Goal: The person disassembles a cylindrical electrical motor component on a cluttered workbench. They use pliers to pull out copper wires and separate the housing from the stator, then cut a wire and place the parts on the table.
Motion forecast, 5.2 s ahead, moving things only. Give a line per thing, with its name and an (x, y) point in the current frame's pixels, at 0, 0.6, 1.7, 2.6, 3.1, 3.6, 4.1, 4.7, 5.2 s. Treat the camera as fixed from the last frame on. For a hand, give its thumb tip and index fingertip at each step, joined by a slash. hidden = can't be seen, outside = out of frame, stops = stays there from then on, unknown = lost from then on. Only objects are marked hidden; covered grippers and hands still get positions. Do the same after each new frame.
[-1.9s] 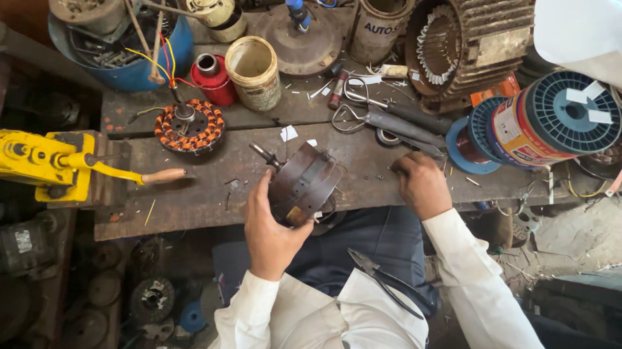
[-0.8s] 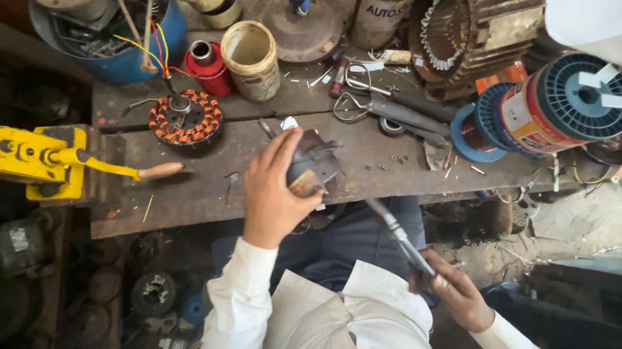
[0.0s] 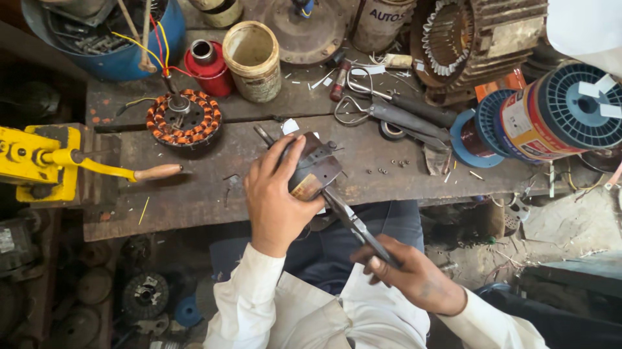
black-handled pliers: (362, 231) (363, 236) (354, 230) (387, 283) stops
motor stator ring with copper windings: (307, 165) (309, 166) (306, 164) (313, 162) (308, 168) (304, 166) (304, 175) (329, 179) (324, 175)
motor end cover with rotor shaft: (294, 148) (295, 149) (293, 148) (298, 151) (294, 157) (291, 155) (292, 161) (316, 163) (312, 157)
cup-shaped motor housing with label: (317, 176) (318, 178) (314, 177) (327, 171) (326, 176) (323, 173) (315, 188) (341, 192) (336, 188)
left hand: (322, 194)/(303, 137) (323, 197)/(303, 137) (318, 198)/(299, 138) (327, 189)/(322, 194) (328, 188)/(313, 208) (325, 191)/(318, 197) (318, 204)/(278, 152) (341, 209)/(317, 149) (338, 205)/(308, 148)
right hand: (372, 262)/(359, 262) (374, 272)/(364, 282) (360, 274)/(355, 272) (394, 313)/(392, 281) (348, 247)/(349, 234) (344, 224)/(342, 212) (344, 214)/(338, 196) (382, 205)/(375, 189) (382, 196)/(372, 181)

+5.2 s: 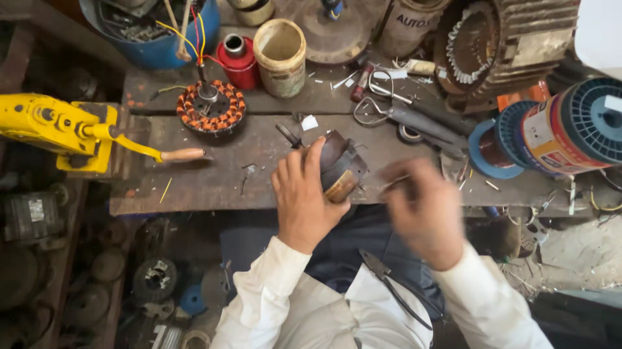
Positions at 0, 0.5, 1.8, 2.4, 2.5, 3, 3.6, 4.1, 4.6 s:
motor stator ring with copper windings: (334, 170) (340, 170) (342, 169) (344, 168) (345, 169) stops
motor end cover with rotor shaft: (325, 151) (329, 153) (332, 151) (335, 150) stops
left hand: (346, 200)/(321, 141) (348, 202)/(325, 140) (352, 196)/(326, 139) (354, 197)/(330, 138) stops
right hand: (389, 193)/(381, 178) (376, 203)/(369, 184) (365, 194)/(371, 189) (366, 193)/(374, 188) (368, 192)/(377, 190) (372, 195)/(368, 204) (368, 194)/(370, 194) (370, 195)/(368, 201) (378, 185)/(367, 208)

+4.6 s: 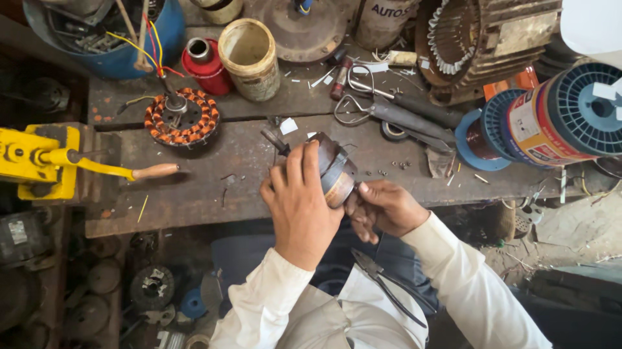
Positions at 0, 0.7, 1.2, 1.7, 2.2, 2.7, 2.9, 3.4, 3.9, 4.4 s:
motor stator ring with copper windings: (332, 173) (328, 167) (328, 169) (327, 171) (326, 173) (320, 179) (319, 177) (317, 176) (315, 177) (288, 181)
motor end cover with rotor shaft: (321, 152) (317, 149) (316, 151) (315, 153) (313, 155) (308, 159) (307, 160) (305, 158) (302, 159) (275, 167)
cup-shaped motor housing with label: (342, 185) (339, 181) (338, 182) (339, 184) (337, 185) (332, 191) (331, 189) (330, 187) (327, 189) (305, 192)
left hand: (341, 201)/(314, 141) (342, 197)/(308, 139) (339, 201)/(309, 141) (341, 200)/(307, 143) (340, 197)/(306, 143) (336, 203)/(298, 147) (335, 203)/(296, 149) (334, 204)/(293, 148) (332, 204)/(291, 147) (265, 148)/(262, 146)
right hand: (366, 184)/(355, 208) (361, 185)/(352, 205) (353, 193)/(355, 194) (357, 192)/(351, 205) (361, 189)/(352, 192) (367, 188)/(348, 201) (358, 193)/(348, 203) (355, 199)/(350, 187) (344, 197)/(353, 188) (319, 197)/(326, 187)

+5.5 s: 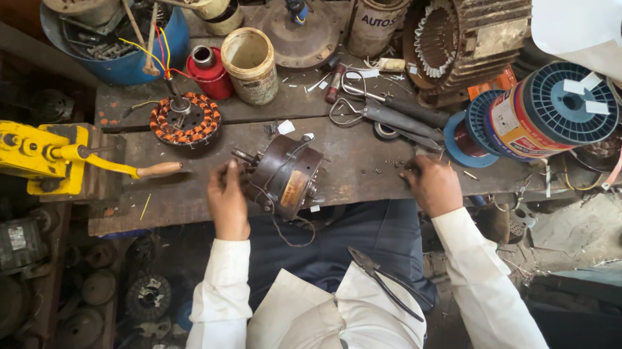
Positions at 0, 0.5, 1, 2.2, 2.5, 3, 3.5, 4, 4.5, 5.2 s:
motor stator ring with copper windings: (281, 176) (284, 177) (310, 186) (314, 198) (309, 193) (298, 188) (304, 167) stops
motor end cover with rotor shaft: (268, 168) (272, 169) (304, 162) (314, 172) (312, 164) (307, 153) (415, 114) (392, 96) (389, 102) (382, 100)
cup-shaped motor housing with label: (298, 187) (301, 187) (310, 197) (314, 211) (309, 205) (304, 204) (301, 173) stops
left hand: (231, 162)/(236, 160) (240, 153)/(257, 150) (301, 154)/(298, 147) (287, 187)/(277, 174) (287, 184)/(279, 178) (300, 201)/(261, 164) (259, 183)/(260, 165) stops
right hand: (403, 173)/(412, 167) (403, 181)/(416, 166) (398, 191)/(403, 176) (347, 163)/(353, 145) (343, 154)/(347, 136) (319, 131)/(317, 112) (446, 81)/(458, 65) (412, 69)/(423, 58) (406, 72)/(415, 61) (397, 77)/(409, 57)

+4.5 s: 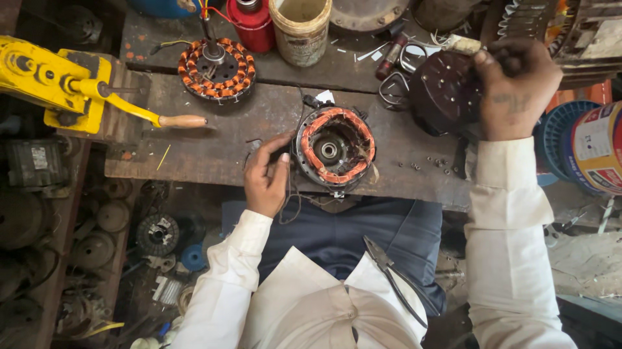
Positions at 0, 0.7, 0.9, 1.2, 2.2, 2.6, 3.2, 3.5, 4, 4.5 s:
black-handled pliers: (393, 274) (393, 274) (393, 274) (393, 274) (393, 279) (394, 282) (406, 266) (395, 276) (426, 305) (426, 305)
motor stator ring with copper windings: (334, 147) (334, 148) (332, 147) (334, 147) (337, 143) (337, 141) (285, 131) (282, 143) (303, 195) (296, 206)
cup-shaped motor housing with label: (330, 151) (330, 152) (328, 150) (329, 151) (333, 149) (333, 149) (349, 131) (342, 137) (375, 223) (389, 239)
left hand: (284, 155)/(286, 138) (285, 154)/(286, 139) (279, 146)/(284, 136) (280, 141)/(286, 135) (360, 196)/(346, 168) (352, 182)/(347, 178) (284, 142)/(295, 129) (252, 169)/(269, 142) (261, 231)/(287, 183) (263, 262)/(276, 208)
right hand: (480, 58)/(496, 47) (466, 63)/(490, 41) (457, 96)/(481, 78) (364, 170)/(379, 167) (345, 256)/(348, 244) (395, 298)/(408, 287) (409, 287)/(414, 283) (397, 298)/(408, 284) (393, 327)/(429, 137) (389, 341)/(429, 172)

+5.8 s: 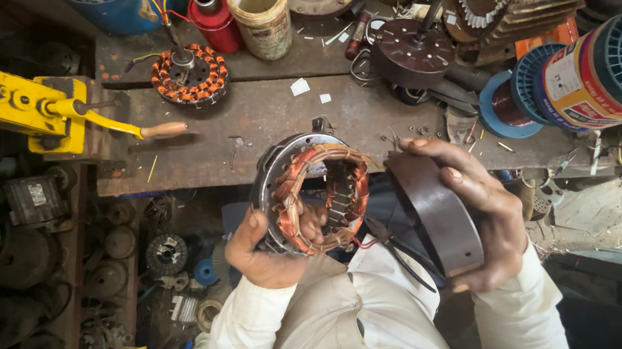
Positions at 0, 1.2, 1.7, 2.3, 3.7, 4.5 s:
motor stator ring with copper windings: (313, 197) (284, 213) (261, 183) (283, 148) (292, 140) (291, 144)
cup-shaped motor housing with label: (434, 213) (525, 193) (486, 250) (609, 271) (501, 225) (471, 228)
left hand: (252, 217)/(295, 195) (227, 245)/(269, 211) (203, 208)/(237, 192) (236, 159)/(264, 150) (255, 123)/(253, 131) (270, 102)/(263, 99)
right hand: (446, 293)/(444, 176) (501, 247)/(602, 168) (437, 280)/(527, 244) (616, 303)/outside (576, 269)/(535, 187) (543, 262)/(524, 172)

